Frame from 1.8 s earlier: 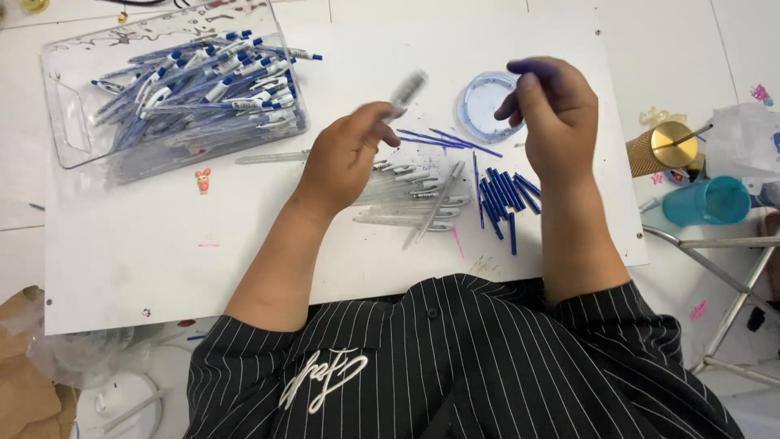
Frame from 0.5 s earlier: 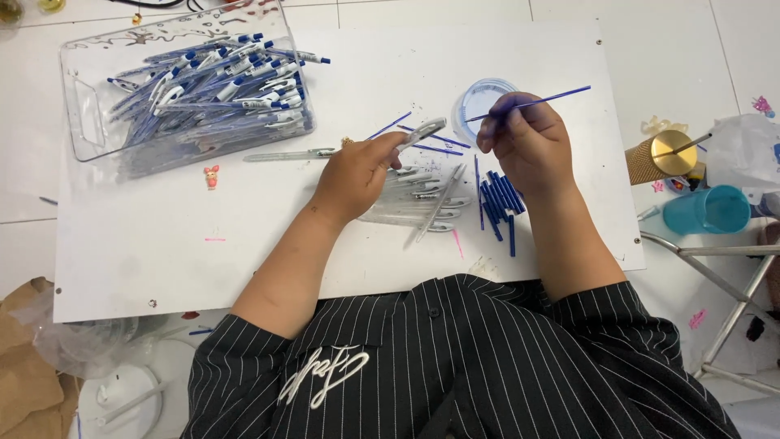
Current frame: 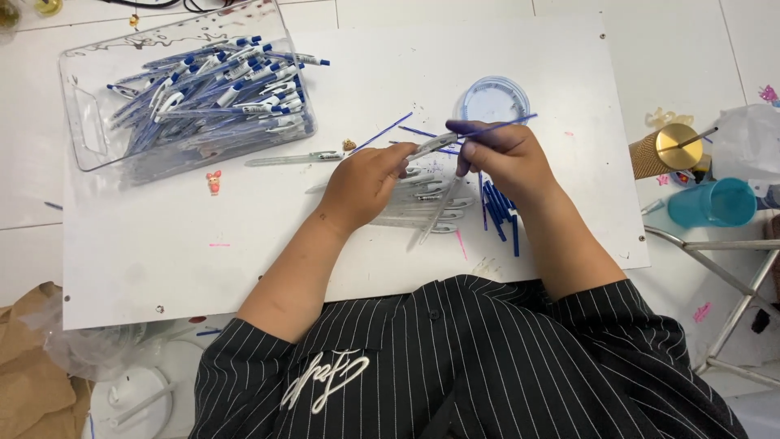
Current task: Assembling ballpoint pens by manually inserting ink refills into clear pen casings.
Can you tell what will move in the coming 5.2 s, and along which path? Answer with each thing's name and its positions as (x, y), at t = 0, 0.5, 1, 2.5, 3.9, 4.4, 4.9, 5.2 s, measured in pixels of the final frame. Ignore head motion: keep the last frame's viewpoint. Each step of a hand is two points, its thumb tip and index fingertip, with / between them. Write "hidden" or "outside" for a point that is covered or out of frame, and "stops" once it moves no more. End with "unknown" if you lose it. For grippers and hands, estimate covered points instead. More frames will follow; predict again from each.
clear pen casing with white clip: (396, 159) (387, 133) (374, 120) (427, 140) (414, 156) (418, 160) (418, 148) (252, 75)
blue pen plunger: hidden hidden hidden (512, 175) (483, 130) (481, 140) hidden hidden
left hand: (396, 160)/(417, 146) (379, 148)/(392, 128) (367, 138)/(373, 123) (418, 154)/(437, 149) (406, 158)/(417, 152) (411, 160)/(424, 154) (406, 154)/(418, 146) (226, 100)/(238, 73)
right hand: (464, 148)/(455, 130) (553, 110)/(555, 97) (537, 158)/(544, 146) (530, 194)/(529, 174) (491, 122)/(483, 122) (479, 129)/(479, 142) (511, 112)/(492, 140) (592, 68)/(567, 63)

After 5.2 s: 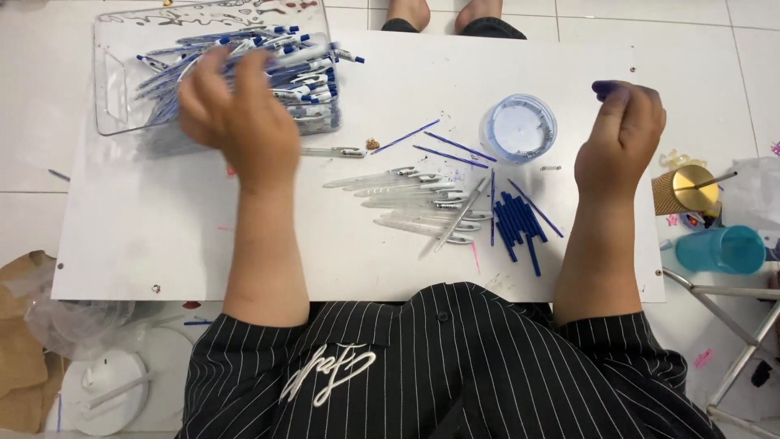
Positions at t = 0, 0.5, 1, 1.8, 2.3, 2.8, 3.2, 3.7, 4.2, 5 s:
clear pen casing with white clip: (317, 151) (317, 151) (340, 149) (379, 139) (420, 131) (442, 145) (448, 152) (433, 136) (420, 127) (438, 149)
thin blue ink refill: (451, 156) (451, 156) (451, 156) (451, 156) (451, 156) (451, 156) (451, 156) (461, 155) (505, 100) (488, 152)
small metal spring: hidden hidden hidden hidden (513, 108) (503, 127) (480, 139) hidden hidden hidden
left hand: (256, 82)/(273, 57) (234, 93)/(239, 94) (334, 160)/(339, 146) (374, 147)/(378, 131) (412, 139)/(423, 126) (434, 152)/(445, 139) (440, 159)/(451, 145) (429, 141)/(431, 130) (423, 133)/(426, 117) (441, 151)/(448, 139)
right hand: (618, 96)/(594, 89) (589, 98)/(592, 102) (566, 117)/(569, 111) (502, 135)/(498, 117) (512, 119)/(514, 111) (505, 134)/(510, 124) (491, 141)/(492, 131) (473, 159)/(469, 149) (512, 125)/(505, 109) (482, 167)/(474, 143)

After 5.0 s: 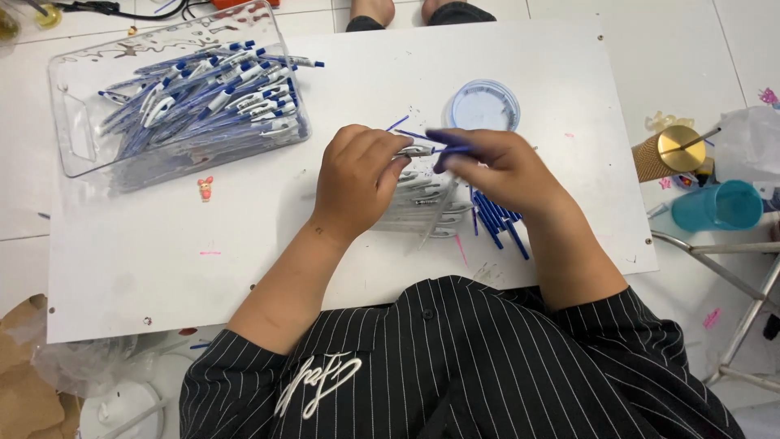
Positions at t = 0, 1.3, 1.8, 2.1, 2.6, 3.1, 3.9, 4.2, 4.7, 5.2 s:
clear pen casing with white clip: (400, 152) (377, 137) (340, 126) (353, 131) (362, 115) (383, 143) (384, 146) (387, 151) (401, 156) (403, 158)
blue pen plunger: hidden hidden hidden hidden hidden (513, 200) (515, 164) (474, 137) (448, 145) (441, 150)
left hand: (406, 154)/(411, 141) (377, 142)/(379, 127) (328, 115)/(336, 92) (344, 121)/(354, 100) (366, 124)/(360, 107) (397, 143)/(392, 129) (400, 147)/(394, 130) (402, 153)/(402, 134) (408, 161)/(412, 146) (403, 162)/(406, 149)
right hand: (449, 165)/(438, 141) (539, 159)/(534, 141) (489, 149)/(486, 135) (450, 162)/(445, 152) (535, 180)/(533, 167) (517, 212)/(521, 196) (521, 178)/(523, 161) (482, 140)/(478, 127) (446, 145)/(444, 137) (439, 143)/(442, 146)

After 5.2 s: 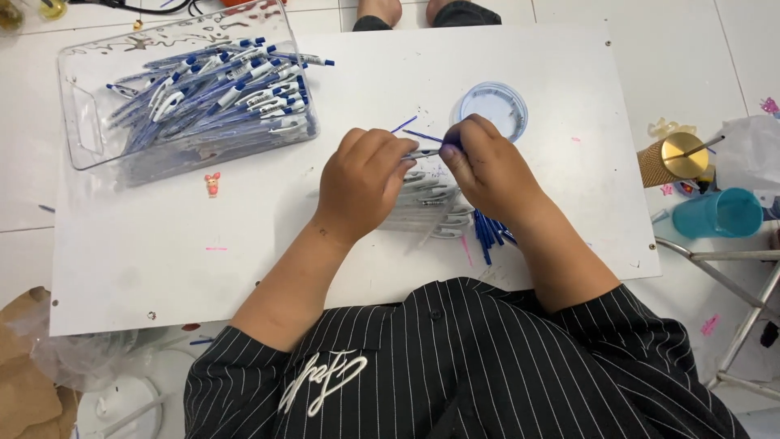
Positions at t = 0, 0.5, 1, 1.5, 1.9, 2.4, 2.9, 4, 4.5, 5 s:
clear pen casing with white clip: (408, 156) (395, 155) (403, 166) (408, 169) (399, 159) (406, 162) (360, 110) hidden hidden hidden
clear pen casing with white clip: hidden hidden hidden hidden hidden hidden (364, 176) (373, 168) (377, 150) (385, 145)
left hand: (408, 160)/(412, 147) (412, 158)/(410, 127) (420, 167)/(423, 133) (422, 171)/(429, 141) (416, 161)/(419, 125) (418, 163)/(420, 144) (359, 109)/(363, 93) (382, 171)/(378, 162) (376, 152)/(381, 132) (382, 146)/(387, 141)
right hand: (445, 142)/(447, 144) (457, 143)/(451, 134) (457, 144)/(453, 173) (459, 138)/(462, 190) (453, 143)/(452, 146) (461, 135)/(454, 158) (485, 112)/(474, 116) (501, 110)/(504, 107) (503, 115)/(504, 111) (494, 123)/(493, 118)

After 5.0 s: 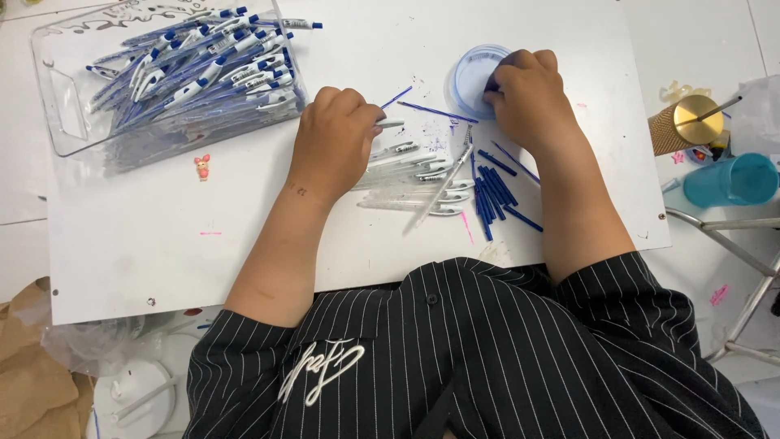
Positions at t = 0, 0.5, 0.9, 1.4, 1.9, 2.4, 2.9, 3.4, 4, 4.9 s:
clear pen casing with white clip: (378, 124) (387, 120) (392, 126) (394, 130) (397, 128) (394, 120) (375, 106) (391, 123) (388, 120) (405, 134)
thin blue ink refill: (438, 112) (438, 112) (438, 112) (438, 112) (438, 112) (434, 117) (455, 77) (495, 93) hidden hidden
blue pen plunger: (497, 162) (497, 162) (497, 162) (497, 162) (497, 162) (497, 162) (497, 162) (497, 162) (499, 168) (454, 116)
left hand: (374, 126)/(379, 120) (384, 123)/(393, 113) (389, 129)/(396, 118) (388, 132)/(396, 123) (395, 127)/(403, 116) (390, 122)/(396, 109) (378, 110)/(377, 95) (394, 120)/(398, 111) (390, 120)/(389, 115) (402, 130)/(413, 122)
right hand: (494, 96)/(494, 91) (495, 72)/(488, 64) (489, 76)/(485, 70) (498, 97)/(493, 90) (451, 119)/(442, 109) (442, 109)/(439, 85) (469, 98)/(469, 72) (522, 85)/(495, 88) (505, 161)/(502, 143) (454, 119)/(453, 108)

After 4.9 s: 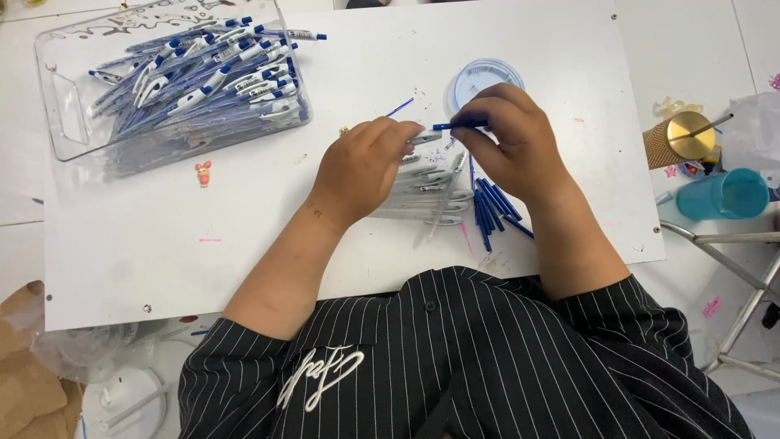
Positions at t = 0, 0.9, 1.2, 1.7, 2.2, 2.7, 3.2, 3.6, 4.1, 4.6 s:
clear pen casing with white clip: hidden hidden hidden hidden (372, 164) (372, 164) (388, 155) (399, 131) (405, 139) (359, 109)
small metal spring: hidden hidden hidden hidden hidden hidden (484, 89) (439, 119) (430, 132) hidden
left hand: (405, 137)/(416, 130) (402, 152)/(415, 101) (403, 150)/(420, 111) (407, 152)/(420, 124) (230, 89)/(242, 72) (340, 110)/(348, 92) (387, 160)/(388, 152) (392, 136)/(397, 123) (395, 136)/(402, 130) (379, 118)/(360, 101)
right hand: (456, 127)/(455, 116) (471, 119)/(468, 89) (454, 118)/(453, 123) (460, 112)/(454, 144) (539, 47)/(520, 71) (526, 60)/(528, 67) (488, 97)/(490, 83) (451, 124)/(453, 113) (442, 128)/(434, 121) (478, 86)/(489, 61)

